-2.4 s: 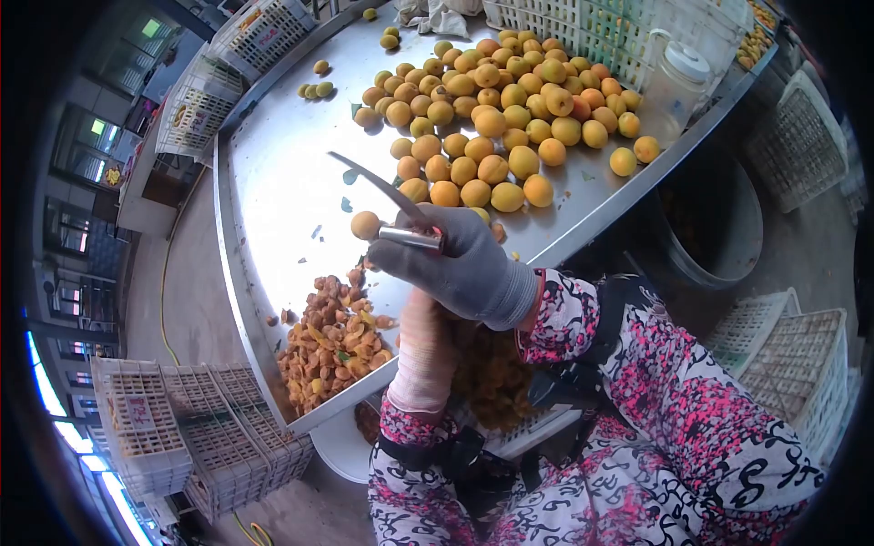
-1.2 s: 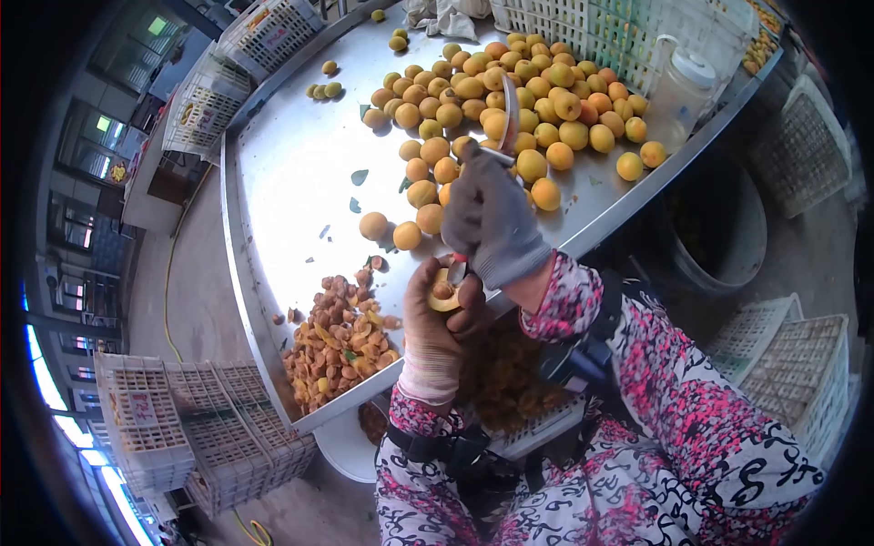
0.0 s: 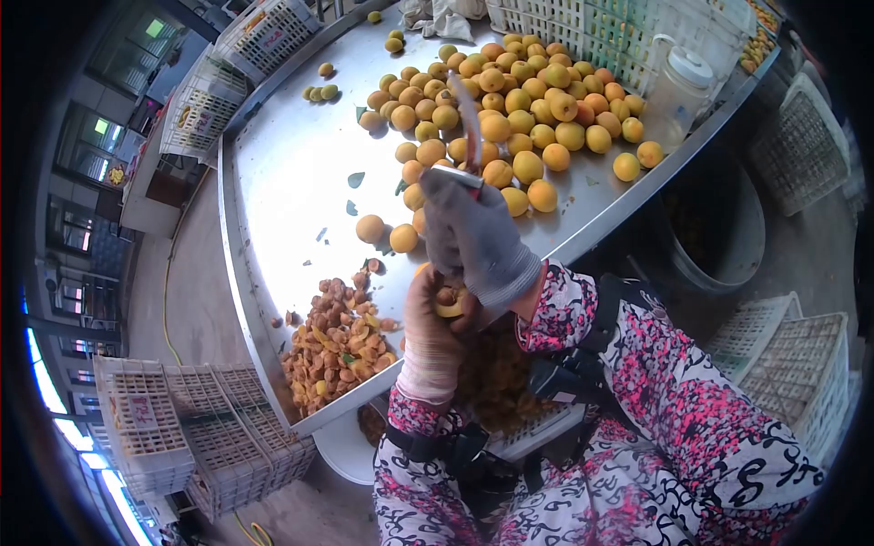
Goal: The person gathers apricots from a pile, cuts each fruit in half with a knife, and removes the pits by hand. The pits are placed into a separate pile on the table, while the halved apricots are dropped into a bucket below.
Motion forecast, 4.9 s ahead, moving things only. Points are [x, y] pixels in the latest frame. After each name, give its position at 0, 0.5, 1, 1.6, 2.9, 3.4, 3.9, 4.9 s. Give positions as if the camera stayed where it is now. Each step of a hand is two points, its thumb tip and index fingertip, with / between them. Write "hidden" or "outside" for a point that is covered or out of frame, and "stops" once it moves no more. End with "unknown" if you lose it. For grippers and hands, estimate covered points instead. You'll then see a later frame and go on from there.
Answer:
curved knife with red handle: [472, 158] [361, 355] [364, 391] [420, 186] [391, 284] [441, 224] [469, 204] [422, 226]
apricot: [449, 299] [456, 276] [465, 287] hidden hidden [431, 351] hidden hidden
left hand: [436, 265]/[456, 271] [456, 277]/[469, 279] [464, 266]/[465, 262] [441, 263]/[457, 246] [386, 255]/[406, 240] [439, 322]/[461, 319] [461, 282]/[438, 252] [436, 289]/[411, 251]
right hand: [426, 173]/[422, 199] [367, 365]/[384, 336] [385, 381]/[388, 360] [377, 217]/[381, 221] [412, 295]/[415, 271] [444, 247]/[451, 229] [454, 220]/[472, 222] [416, 246]/[422, 271]

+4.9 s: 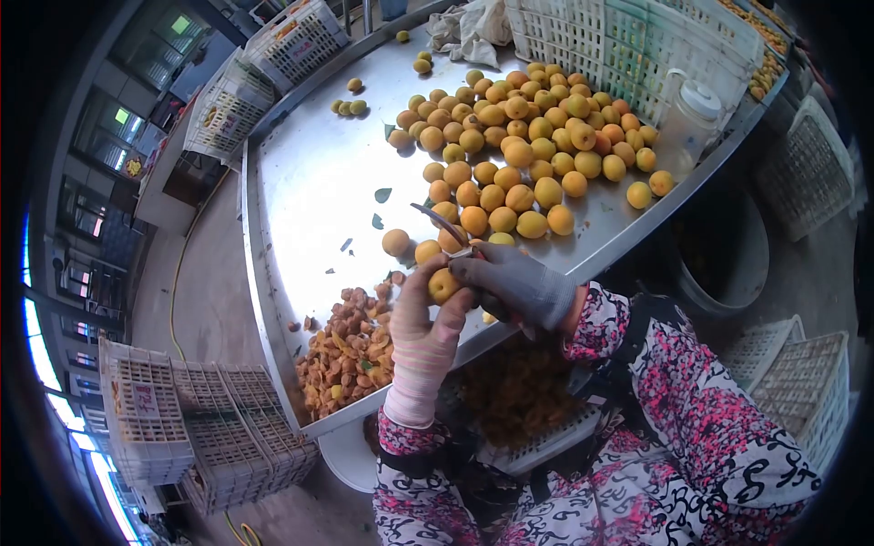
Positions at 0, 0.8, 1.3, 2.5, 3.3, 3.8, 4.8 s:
curved knife with red handle: [459, 239] [451, 287] [451, 296] [454, 273] [450, 281] [442, 293] [451, 242]
apricot: [444, 285] [408, 292] [420, 287] [414, 272] [413, 271] [421, 276] hidden
left hand: [466, 299]/[444, 262] [426, 304]/[417, 270] [408, 289]/[425, 265] [404, 271]/[413, 250] [407, 268]/[413, 258] [408, 272]/[417, 266] [427, 279]/[448, 260]
right hand: [453, 256]/[455, 281] [462, 307]/[476, 296] [450, 318]/[456, 305] [455, 291]/[466, 289] [449, 301]/[463, 294] [442, 309]/[442, 310] [445, 271]/[447, 250]

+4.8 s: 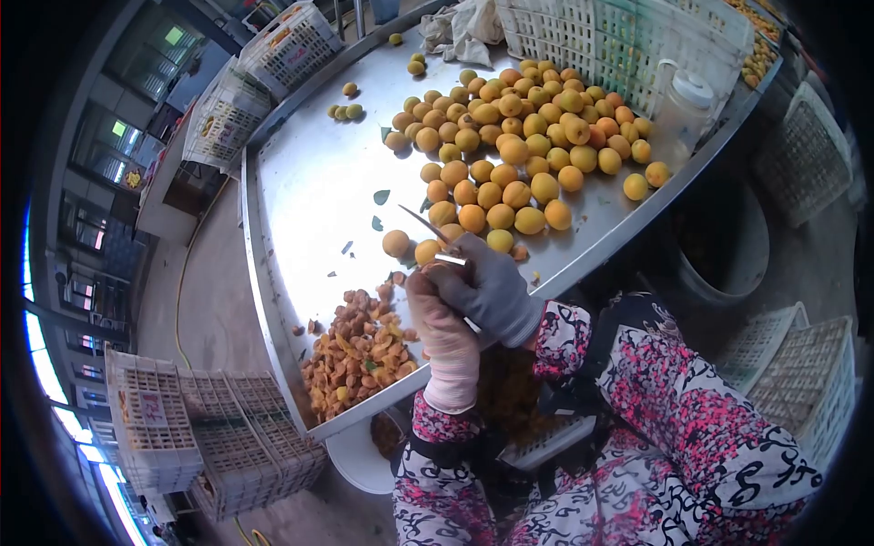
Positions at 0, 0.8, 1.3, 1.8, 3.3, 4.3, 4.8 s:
curved knife with red handle: [445, 243] [499, 175] [529, 157] [518, 161] [481, 188] [459, 237] [461, 238]
apricot: hidden [441, 299] [469, 290] [462, 292] [496, 350] hidden hidden
apricot: hidden hidden hidden hidden hidden [439, 275] [418, 284]
left hand: [422, 281]/[444, 261] [409, 283]/[459, 274] [441, 267]/[482, 280] [439, 265]/[470, 282] [475, 320]/[464, 291] [456, 300]/[425, 255] [438, 294]/[409, 257]
right hand: [440, 272]/[442, 252] [476, 190]/[490, 226] [493, 153]/[500, 195] [488, 165]/[488, 193] [464, 212]/[479, 215] [444, 262]/[451, 273] [449, 259]/[442, 267]

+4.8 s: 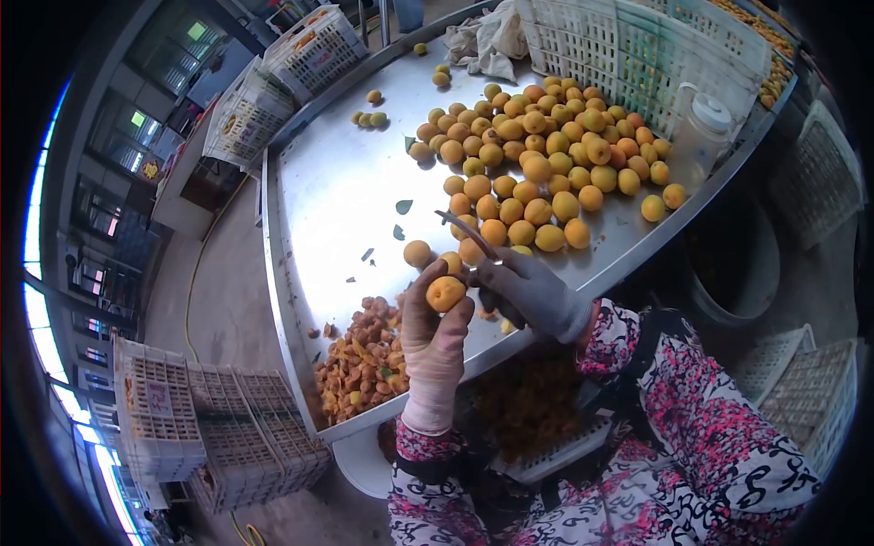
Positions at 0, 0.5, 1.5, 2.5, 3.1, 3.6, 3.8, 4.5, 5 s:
curved knife with red handle: [489, 251] [473, 270] [466, 293] [465, 284] [464, 287] [459, 296] [457, 300] [477, 276] [482, 284]
apricot: [445, 293] [468, 304] [426, 300] [439, 279] [434, 282] [442, 286] [441, 288] [442, 302] [442, 311]
left hand: [465, 305]/[437, 266] [486, 319]/[468, 282] [431, 311]/[435, 279] [432, 285]/[443, 264] [430, 279]/[434, 267] [423, 276]/[445, 267] [423, 281]/[445, 269] [454, 287]/[470, 272] [410, 297]/[450, 290]
right hand: [477, 271]/[469, 279] [479, 289]/[476, 288] [468, 316]/[484, 310] [465, 301]/[468, 287] [463, 304]/[472, 297] [457, 313]/[459, 296] [456, 317]/[457, 311] [470, 286]/[478, 273] [466, 306]/[465, 298]

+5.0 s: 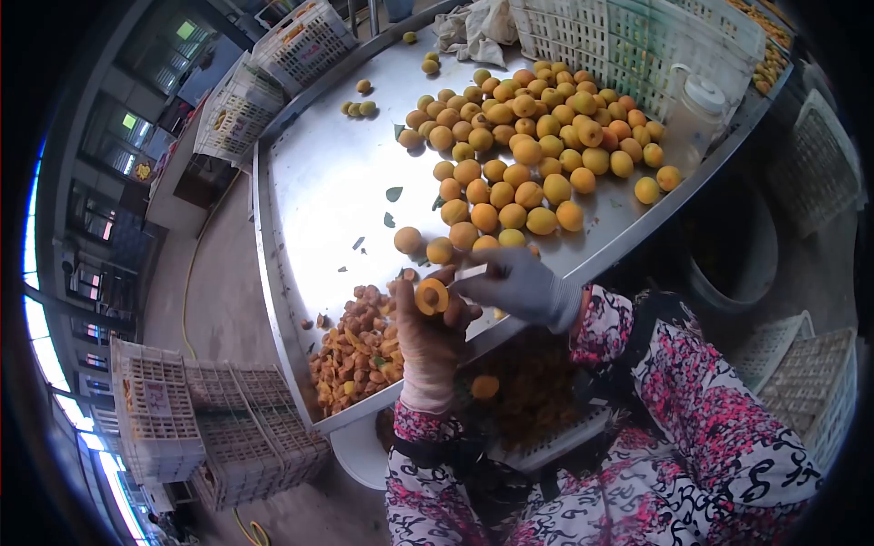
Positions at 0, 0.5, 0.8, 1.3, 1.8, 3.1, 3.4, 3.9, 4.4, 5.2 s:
curved knife with red handle: [471, 266] [528, 173] [497, 220] [541, 162] [530, 165] [477, 248] [477, 246] [457, 241] [482, 229] [472, 243]
apricot: [432, 296] [487, 291] [486, 292] [483, 292] [485, 291] [413, 311] [485, 359] hidden hidden hidden
apricot: [485, 247] hidden hidden hidden hidden hidden hidden [454, 287] [461, 282] [463, 283]
left hand: [398, 282]/[439, 274] [464, 269]/[501, 270] [470, 264]/[496, 258] [466, 269]/[497, 282] [464, 272]/[488, 269] [389, 291]/[427, 294] [498, 371]/[504, 346] [460, 299]/[438, 254] [481, 293]/[457, 253] [469, 293]/[461, 258]
right hand: [455, 289]/[454, 282] [485, 177]/[488, 201] [449, 244]/[463, 237] [520, 150]/[521, 196] [504, 157]/[514, 211] [472, 271]/[478, 253] [480, 257]/[488, 242] [445, 272]/[447, 266] [469, 247]/[473, 263] [483, 262]/[480, 259]

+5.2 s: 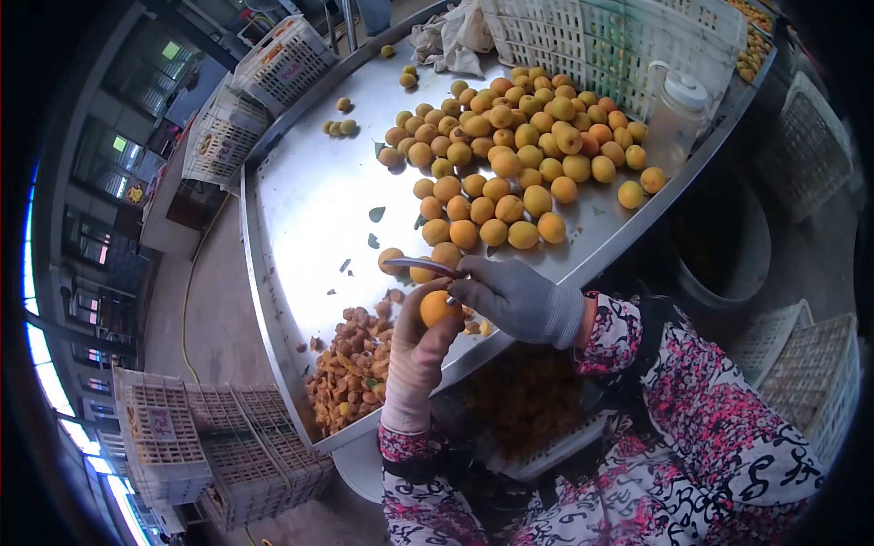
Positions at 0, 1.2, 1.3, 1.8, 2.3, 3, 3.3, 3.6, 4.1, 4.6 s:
curved knife with red handle: [445, 270] [430, 298] [433, 301] [433, 296] [433, 294] [432, 289] [430, 296] [437, 295] [437, 302] [433, 306]
apricot: [440, 308] [389, 301] [393, 301] [398, 291] [396, 292] [401, 287] [398, 297] [414, 292] [415, 294] [398, 301]
left hand: [446, 319]/[439, 282] [379, 312]/[391, 274] [382, 310]/[393, 274] [400, 300]/[399, 269] [406, 298]/[400, 270] [399, 287]/[406, 266] [406, 302]/[404, 274] [401, 290]/[419, 270] [388, 289]/[413, 272] [371, 300]/[391, 278]
right hand: [456, 289]/[455, 284] [438, 323]/[446, 304] [437, 326]/[445, 312] [434, 317]/[435, 295] [436, 316]/[442, 300] [436, 307]/[445, 295] [434, 314]/[436, 294] [439, 313]/[443, 294] [435, 318]/[443, 295] [431, 329]/[442, 318]

